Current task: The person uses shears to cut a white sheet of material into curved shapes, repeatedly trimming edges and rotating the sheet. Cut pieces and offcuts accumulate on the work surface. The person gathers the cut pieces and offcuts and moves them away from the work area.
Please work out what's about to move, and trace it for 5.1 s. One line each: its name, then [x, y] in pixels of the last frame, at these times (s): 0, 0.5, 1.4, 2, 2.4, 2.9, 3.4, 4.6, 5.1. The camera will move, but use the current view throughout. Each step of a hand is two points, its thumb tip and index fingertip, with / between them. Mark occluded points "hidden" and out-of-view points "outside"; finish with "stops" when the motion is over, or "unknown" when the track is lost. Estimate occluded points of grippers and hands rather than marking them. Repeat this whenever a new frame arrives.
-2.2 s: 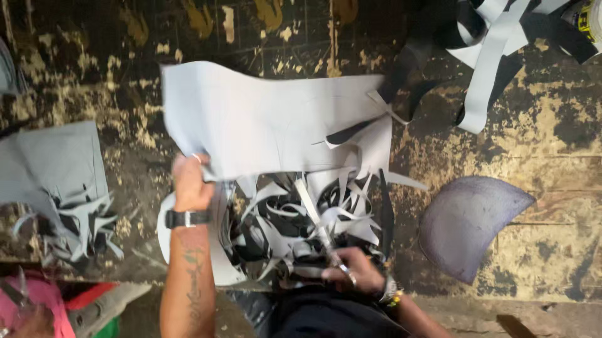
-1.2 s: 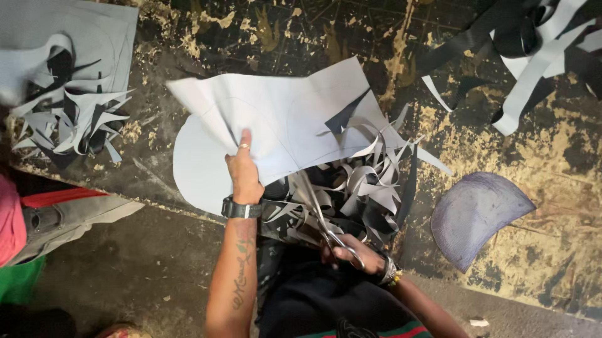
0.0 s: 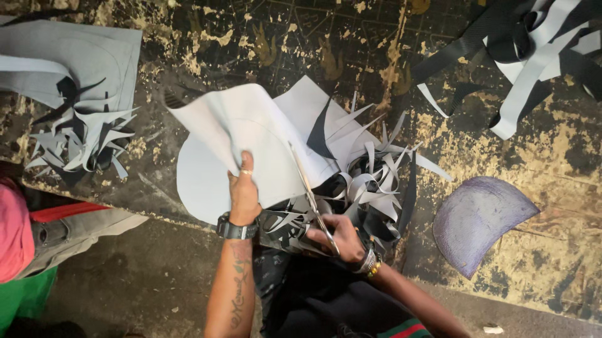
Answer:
metal shears: [315, 207] [318, 202] [331, 190] [342, 192] [345, 198] [345, 236] [338, 250] [342, 242] [352, 253]
white sheet with traced curve: [259, 141] [269, 155] [236, 159] [259, 178] [164, 195] [244, 197] [250, 198] [262, 200] [273, 199]
left hand: [242, 154]/[249, 151] [260, 165]/[262, 163] [233, 181]/[236, 176] [226, 190]/[240, 187] [187, 199]/[189, 188] [281, 228]/[285, 223] [300, 228]/[295, 217] [315, 234]/[310, 226] [322, 235]/[318, 228]
right hand: [308, 234]/[316, 236] [305, 226]/[310, 220] [319, 218]/[324, 219] [332, 217]/[340, 223] [337, 223]/[341, 227] [346, 264]/[351, 264] [345, 289]/[357, 279] [343, 276]/[352, 277] [342, 272]/[349, 271]

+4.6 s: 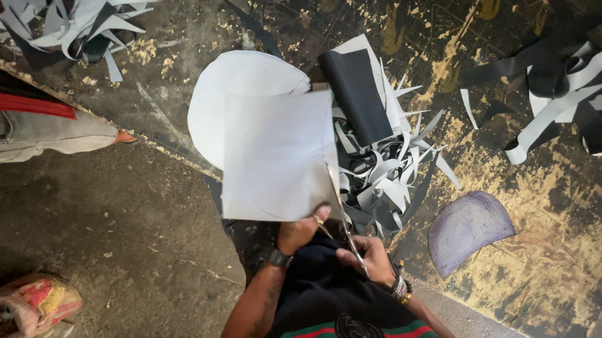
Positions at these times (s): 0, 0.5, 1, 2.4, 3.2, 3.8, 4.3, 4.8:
metal shears: [344, 221] [350, 233] [380, 226] [376, 245] [358, 221] [361, 209] [360, 210] [362, 189]
white sheet with traced curve: [278, 157] [292, 159] [327, 161] [322, 174] [317, 175] [330, 185] [333, 183] [331, 193]
left hand: [327, 206]/[322, 197] [336, 209]/[332, 200] [286, 199]/[299, 195] [313, 175]/[305, 151] [319, 179]/[311, 153] [328, 195]/[326, 170] [335, 196]/[332, 170] [331, 202]/[328, 172]
right hand: [339, 254]/[344, 257] [337, 250]/[342, 250] [365, 242]/[362, 235] [356, 244]/[357, 242] [344, 237]/[342, 229] [356, 243]/[345, 214] [342, 227]/[339, 217] [339, 215]/[341, 213]

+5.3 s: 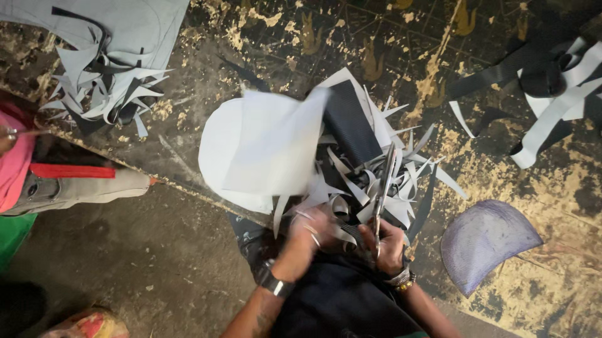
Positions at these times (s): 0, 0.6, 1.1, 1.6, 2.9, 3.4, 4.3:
metal shears: [380, 205] [375, 203] [370, 209] [352, 235] [353, 222] [345, 228] [352, 228]
white sheet with traced curve: [275, 146] [280, 141] [290, 153] [312, 150] [303, 154] [310, 155] [322, 151]
left hand: [321, 217]/[327, 204] [264, 170]/[248, 161] [308, 192]/[313, 174] [324, 188]/[315, 167] [318, 191]/[289, 165] [320, 193]/[292, 168] [330, 206]/[301, 174]
right hand: [361, 227]/[364, 234] [358, 228]/[365, 237] [353, 237]/[360, 242] [348, 272]/[344, 258] [343, 257]/[350, 251] [334, 259]/[341, 247] [334, 243]/[345, 243]

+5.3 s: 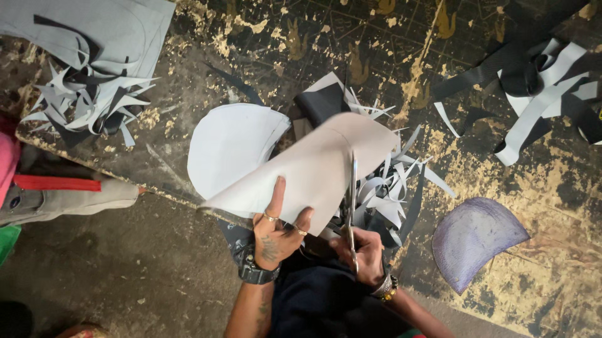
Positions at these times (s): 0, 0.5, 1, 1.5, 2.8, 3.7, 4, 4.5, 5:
metal shears: [351, 218] [354, 217] [355, 227] [352, 232] [353, 231] [357, 233] [357, 234] [356, 236] [352, 234]
white sheet with traced curve: [306, 174] [297, 180] [297, 187] [278, 185] [294, 189] [290, 179] [288, 181] [287, 186] [289, 190]
left hand: [308, 210]/[278, 175] [294, 220]/[277, 179] [276, 233]/[275, 183] [272, 216]/[257, 174] [273, 229]/[272, 184] [276, 215]/[272, 184] [286, 214]/[279, 181] [276, 220]/[278, 187] [276, 223]/[285, 191]
right hand: [332, 242]/[342, 247] [336, 246]/[347, 254] [340, 254]/[344, 253] [339, 262]/[347, 261] [338, 259]/[350, 262] [345, 256]/[357, 259] stops

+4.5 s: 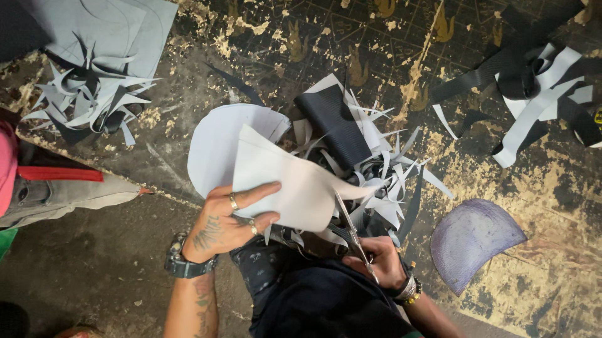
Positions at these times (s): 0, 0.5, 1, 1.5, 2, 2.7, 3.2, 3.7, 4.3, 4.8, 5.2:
metal shears: [355, 237] [350, 235] [348, 232] [346, 231] [347, 233] [344, 231] [367, 206] [360, 205] [364, 204] [366, 201] [370, 198]
white sheet with traced curve: [287, 186] [287, 190] [296, 200] [304, 216] [303, 223] [305, 231] [228, 128] [224, 153] [238, 143] stops
left hand: [276, 219]/[278, 186] [276, 222]/[285, 190] [278, 231]/[299, 202] [286, 243]/[310, 215] [282, 246]/[310, 220] [281, 249]/[309, 227] [238, 182]/[190, 166] [239, 199]/[221, 191] [199, 145]/[178, 143] [205, 129]/[188, 129] [208, 118]/[191, 114]
right hand: [346, 259]/[350, 256] [345, 257]/[355, 257] [345, 253]/[350, 251] [343, 264]/[338, 241] [341, 257]/[348, 253] [341, 253]/[346, 249] [355, 236]/[362, 240] [351, 233]/[357, 237] [354, 230]/[356, 234] [355, 226]/[359, 230] [360, 225]/[361, 226]

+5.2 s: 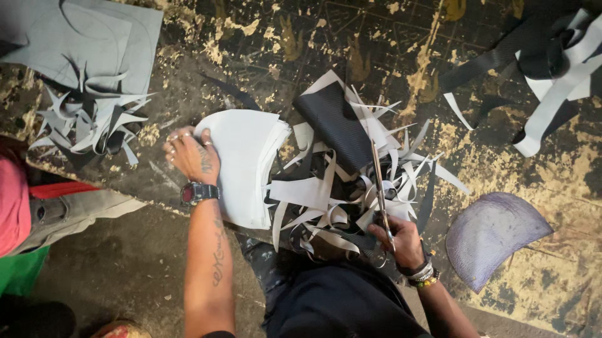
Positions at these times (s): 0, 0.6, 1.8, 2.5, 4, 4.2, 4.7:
metal shears: [381, 199] [411, 204] [381, 201] [372, 207] [385, 205] [370, 218] [374, 224]
white sheet with black backing: [336, 120] [328, 103] [312, 162] [300, 170] [295, 161] [294, 164] [247, 133]
left hand: [208, 130]/[191, 127] [344, 145]/[343, 126] [283, 192]/[292, 176] [292, 194]/[283, 175] [255, 185]/[238, 174] [276, 195]/[276, 181] [239, 169]/[210, 139]
right hand: [372, 228]/[373, 228] [392, 226]/[394, 233] [368, 227]/[370, 231] [361, 235]/[367, 239] [368, 235]/[372, 238] [365, 254]/[368, 253] [369, 259]/[372, 257]

